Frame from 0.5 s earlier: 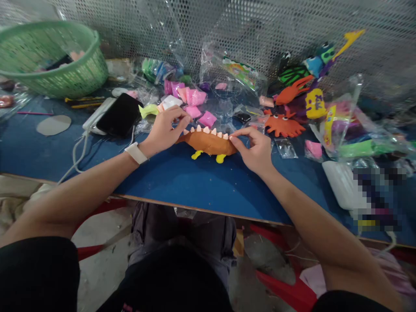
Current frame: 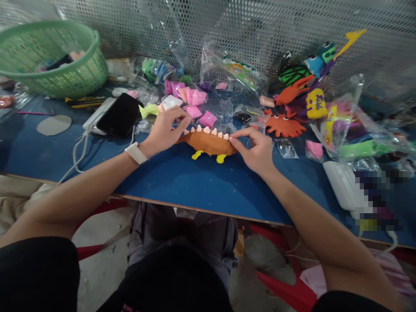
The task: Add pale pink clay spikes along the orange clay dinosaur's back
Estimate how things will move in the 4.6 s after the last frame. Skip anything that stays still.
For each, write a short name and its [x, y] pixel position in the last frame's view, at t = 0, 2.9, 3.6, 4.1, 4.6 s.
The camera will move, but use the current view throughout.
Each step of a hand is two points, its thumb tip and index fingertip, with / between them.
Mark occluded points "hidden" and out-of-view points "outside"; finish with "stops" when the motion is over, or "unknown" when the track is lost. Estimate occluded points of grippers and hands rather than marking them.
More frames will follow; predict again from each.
pale pink clay lump: hidden [180, 115] [173, 104] [188, 114] [186, 121]
left hand: [188, 118]/[190, 124] [175, 116]/[171, 120] [171, 107]/[169, 109] [191, 120]/[189, 116] [194, 130]/[192, 121]

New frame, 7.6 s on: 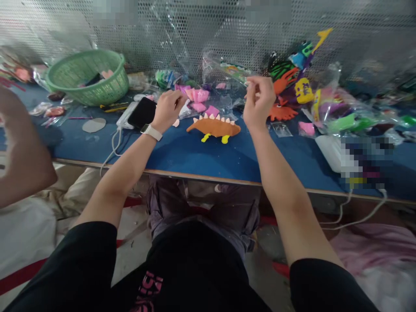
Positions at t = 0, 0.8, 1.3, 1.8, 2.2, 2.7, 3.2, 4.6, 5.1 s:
small pale pink clay spike: [187, 101] [186, 100] [186, 100] [186, 101] [191, 102] [199, 105] [204, 105] stops
left hand: [186, 95]/[179, 107] [188, 99]/[176, 111] [188, 101]/[183, 101] [190, 99]/[188, 102] [191, 102]/[193, 104] [199, 103]/[198, 111] [204, 104]/[204, 102] [204, 109]/[203, 106] [203, 107]/[203, 106]
right hand: [252, 88]/[243, 78] [224, 95]/[219, 95] [213, 103]/[211, 102] [216, 101]/[211, 102] [216, 100]/[208, 100] [217, 102]/[204, 94] [204, 107]/[202, 105] stops

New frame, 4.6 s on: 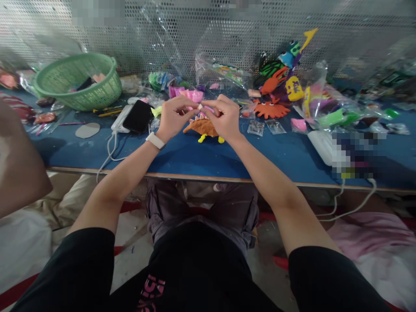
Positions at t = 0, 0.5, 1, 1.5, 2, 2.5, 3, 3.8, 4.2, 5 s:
left hand: [200, 110]/[199, 108] [199, 108]/[198, 107] [199, 108]/[200, 107] [200, 109]/[202, 108] [202, 110]/[202, 107] [200, 106]/[202, 113] [200, 109]/[199, 116] [197, 105]/[197, 114] [196, 106]/[194, 117] [200, 108]/[199, 111]

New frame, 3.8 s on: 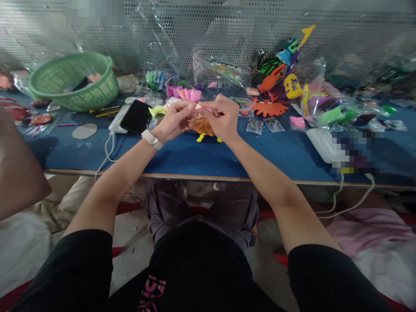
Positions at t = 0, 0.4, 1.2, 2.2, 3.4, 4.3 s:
left hand: [195, 104]/[195, 114] [194, 105]/[193, 116] [198, 107]/[198, 111] [196, 106]/[196, 110] [198, 108]/[197, 114] [200, 111]/[198, 106]

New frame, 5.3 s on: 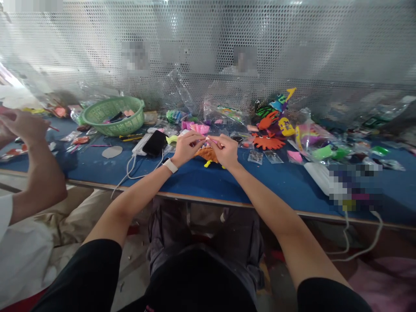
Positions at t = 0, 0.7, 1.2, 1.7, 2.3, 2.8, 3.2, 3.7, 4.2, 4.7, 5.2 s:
right hand: [208, 139]/[206, 137] [209, 138]/[206, 137] [207, 138]/[205, 140] [207, 138]/[206, 143] stops

